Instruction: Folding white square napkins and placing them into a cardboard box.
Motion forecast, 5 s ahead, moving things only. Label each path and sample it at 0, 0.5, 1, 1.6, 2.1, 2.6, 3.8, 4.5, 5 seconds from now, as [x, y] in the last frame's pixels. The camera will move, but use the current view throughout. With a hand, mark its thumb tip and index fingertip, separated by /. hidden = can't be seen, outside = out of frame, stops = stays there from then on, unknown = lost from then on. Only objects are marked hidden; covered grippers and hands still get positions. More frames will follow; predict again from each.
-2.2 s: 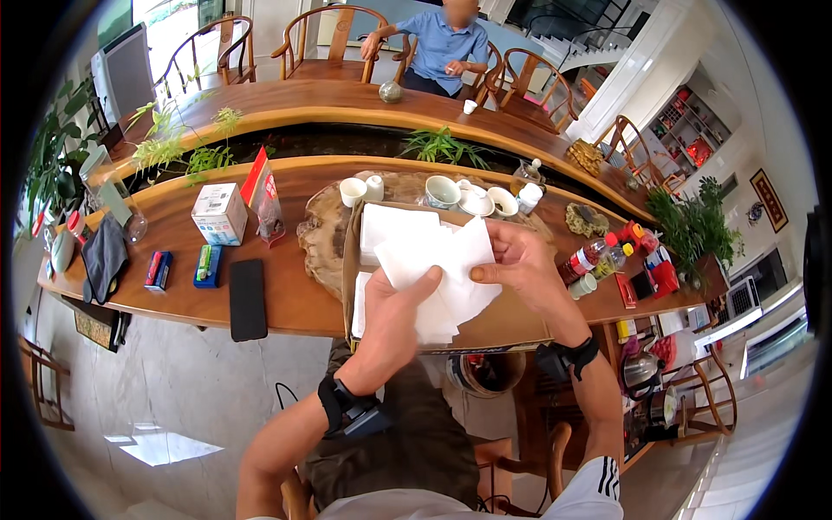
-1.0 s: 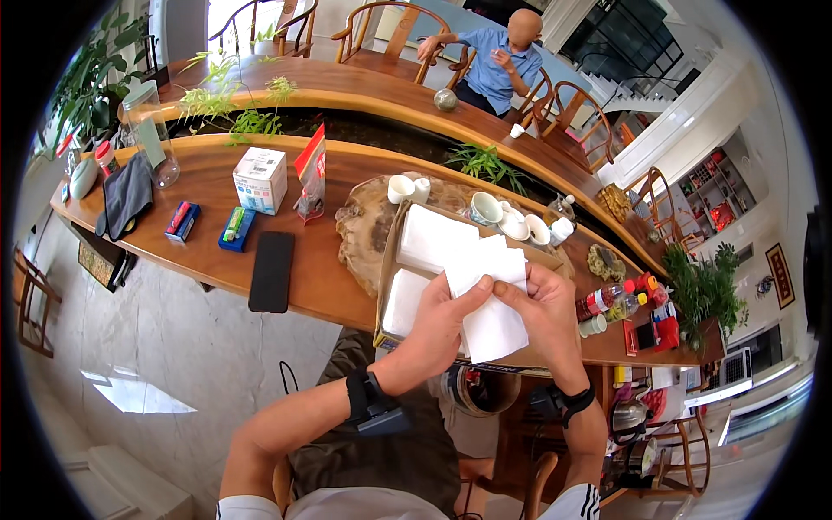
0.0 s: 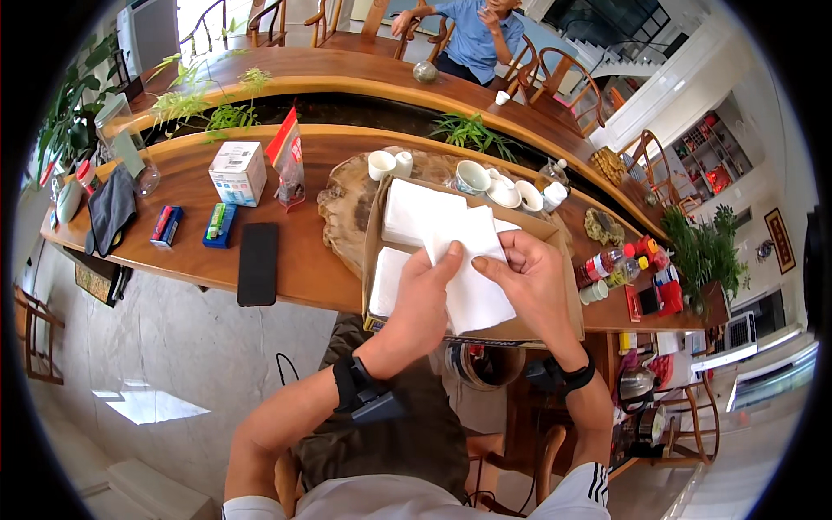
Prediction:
stack of white napkins: [465, 268] [453, 260] [451, 260] [426, 258] [428, 257] [428, 258] [434, 253] [443, 263] [466, 269]
white paper napkin: hidden hidden hidden [487, 237] [489, 235] [488, 235] [475, 249] [492, 262] [484, 277]
left hand: [457, 241]/[473, 236] [446, 228]/[465, 226] [450, 224]/[470, 215] [424, 229]/[432, 214] [428, 228]/[437, 216] [426, 230]/[436, 219] [453, 243]/[450, 225] [469, 256]/[469, 236] [479, 249]/[482, 238]
right hand: [478, 254]/[481, 243] [490, 260]/[492, 239] [478, 272]/[477, 275] [501, 242]/[502, 230] [503, 240]/[501, 238] [504, 238]/[505, 239] [478, 259]/[485, 256] [496, 260]/[495, 252] [489, 262]/[486, 256]

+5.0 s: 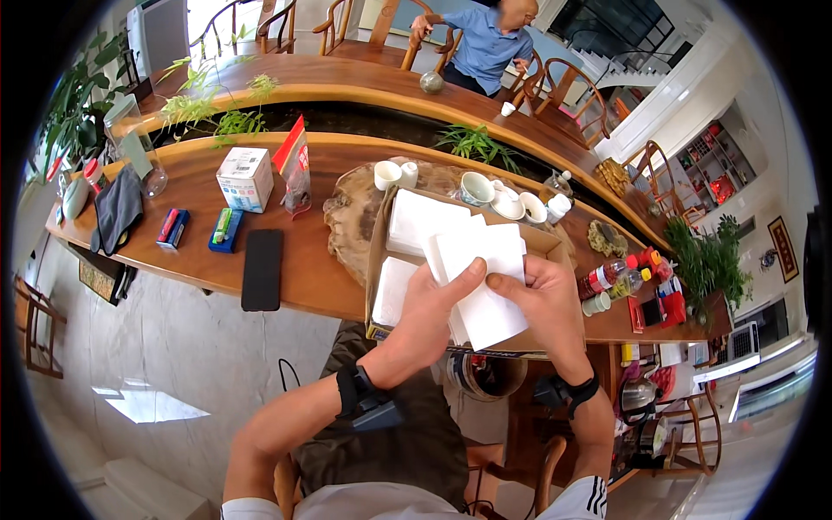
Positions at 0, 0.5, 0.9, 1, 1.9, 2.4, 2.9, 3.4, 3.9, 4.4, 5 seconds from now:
stack of white napkins: [468, 279] [470, 281] [467, 282] [468, 281] [430, 255] [432, 255] [433, 257] [434, 257] [434, 262] [444, 267] [451, 267]
white paper napkin: hidden hidden hidden hidden [485, 281] [486, 282] [489, 280] [490, 278] [515, 278] [505, 255] [469, 257]
left hand: [481, 259]/[484, 248] [468, 255]/[479, 248] [466, 256]/[480, 250] [466, 256]/[481, 252] [422, 230]/[438, 225] [423, 231]/[440, 226] [427, 233]/[443, 225] [426, 234]/[442, 228] [426, 234]/[442, 230] [431, 223]/[466, 226] [462, 247]/[470, 237]
right hand: [491, 272]/[489, 266] [477, 272]/[476, 267] [475, 274]/[474, 267] [475, 274]/[474, 269] [498, 287]/[508, 282] [492, 293]/[501, 279] [512, 277]/[525, 265] [507, 287]/[515, 283] [524, 280]/[526, 274] [524, 263]/[530, 257] [487, 267]/[487, 258]

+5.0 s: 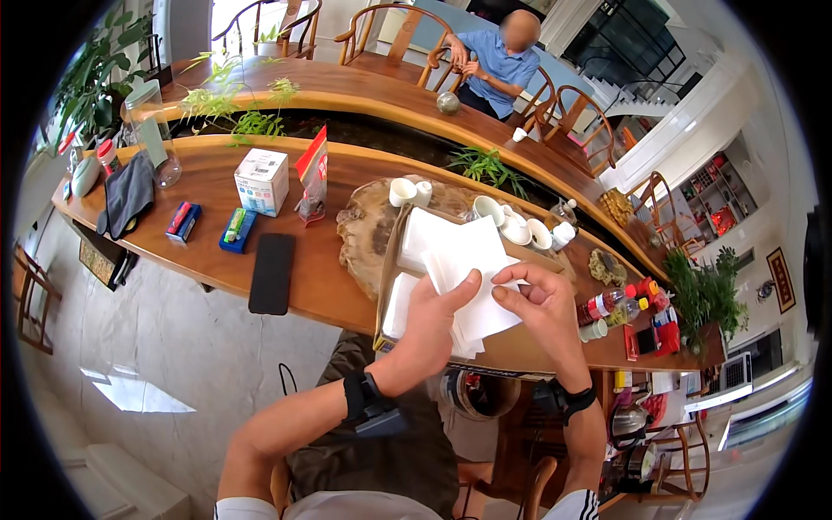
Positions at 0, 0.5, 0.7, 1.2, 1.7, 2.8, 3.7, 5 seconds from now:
stack of white napkins: [462, 286] [469, 292] [470, 292] [473, 293] [469, 292] [453, 277] [461, 288] [440, 241]
left hand: [474, 268]/[481, 259] [476, 270]/[482, 260] [478, 269]/[484, 259] [479, 269]/[488, 259] [473, 270]/[490, 262] [451, 244]/[467, 229] [465, 263]/[468, 247] [434, 219]/[441, 207]
right hand: [495, 288]/[495, 280] [491, 300]/[491, 288] [490, 303]/[488, 288] [490, 306]/[487, 291] [487, 306]/[484, 289] [511, 310]/[507, 303] [514, 337]/[505, 333] [507, 279]/[508, 271]

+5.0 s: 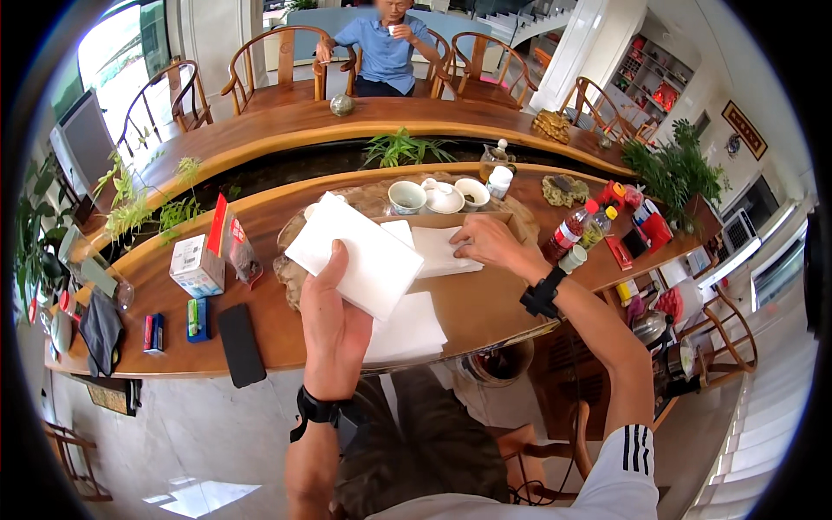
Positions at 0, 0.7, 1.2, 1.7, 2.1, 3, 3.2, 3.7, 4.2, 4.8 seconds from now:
stack of white napkins: [356, 255] [360, 252] [389, 262] [409, 277] [416, 280] [417, 272] [411, 270] [416, 276] [439, 275] [441, 275]
white paper napkin: [442, 247] [462, 241] [457, 230] [427, 257] [445, 256] [460, 268] [465, 264] [472, 260] [448, 278] hidden
left hand: [338, 238]/[345, 221] [346, 239]/[352, 223] [379, 247]/[389, 233] [404, 253]/[421, 240] [413, 255]/[428, 237] [404, 250]/[420, 244] [398, 246]/[416, 241] [380, 239]/[428, 224] [430, 252]/[436, 236] [428, 255]/[435, 242]
right hand: [459, 249]/[457, 241] [471, 238]/[472, 232] [476, 238]/[474, 236] [448, 262]/[452, 248] [449, 251]/[457, 207] [484, 251]/[485, 241] [494, 248]/[493, 238] [472, 238]/[470, 226] [449, 254]/[448, 247] [441, 256]/[444, 250]

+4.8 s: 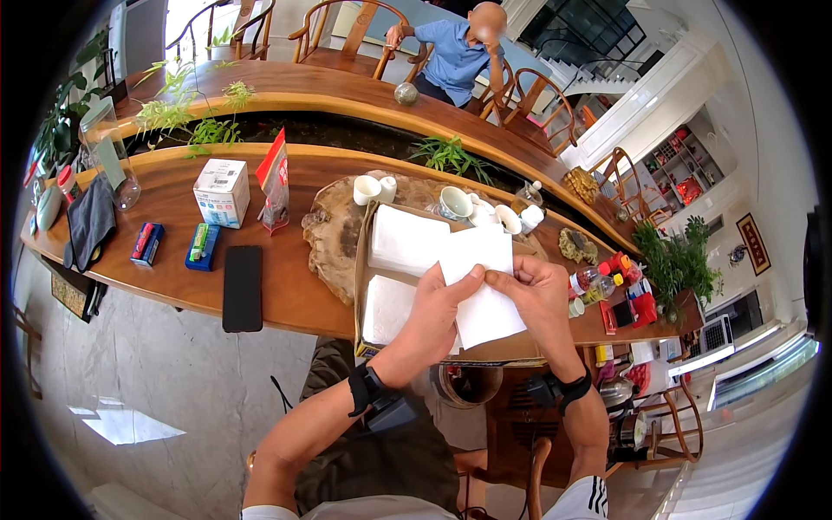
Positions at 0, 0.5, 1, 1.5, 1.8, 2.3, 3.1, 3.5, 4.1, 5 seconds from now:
stack of white napkins: [481, 285] [477, 285] [472, 281] [453, 265] [427, 250] [413, 246] [418, 249] [438, 262] [448, 269] [472, 282]
white paper napkin: hidden hidden hidden hidden [479, 263] [479, 263] [495, 258] [485, 256] [487, 269] [477, 287]
left hand: [479, 263]/[484, 253] [474, 261]/[483, 254] [467, 255]/[480, 248] [447, 238]/[461, 229] [419, 226]/[430, 218] [404, 221]/[415, 214] [409, 225]/[417, 216] [442, 241]/[453, 234] [460, 249]/[468, 239] [473, 252]/[481, 245]
right hand: [487, 268]/[488, 264] [483, 270]/[484, 265] [484, 270]/[484, 262] [513, 270]/[515, 266] [494, 266]/[495, 255] [474, 265]/[475, 258] [494, 257]/[494, 258] [487, 262]/[486, 255] [489, 249]/[495, 236] [487, 252]/[483, 242]

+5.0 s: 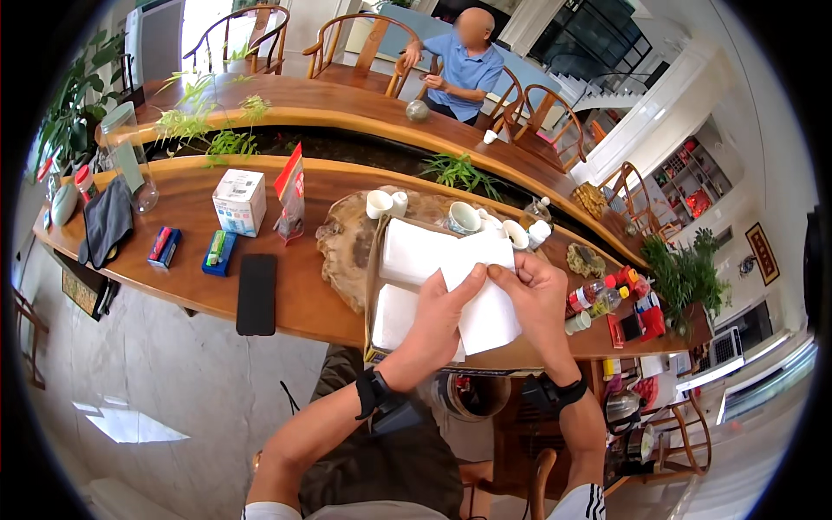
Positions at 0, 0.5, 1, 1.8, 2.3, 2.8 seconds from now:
right hand: [493, 263]/[490, 253] [490, 261]/[487, 253] [487, 262]/[485, 253] [522, 297]/[523, 281] [497, 315]/[491, 316] [491, 335]/[482, 330]

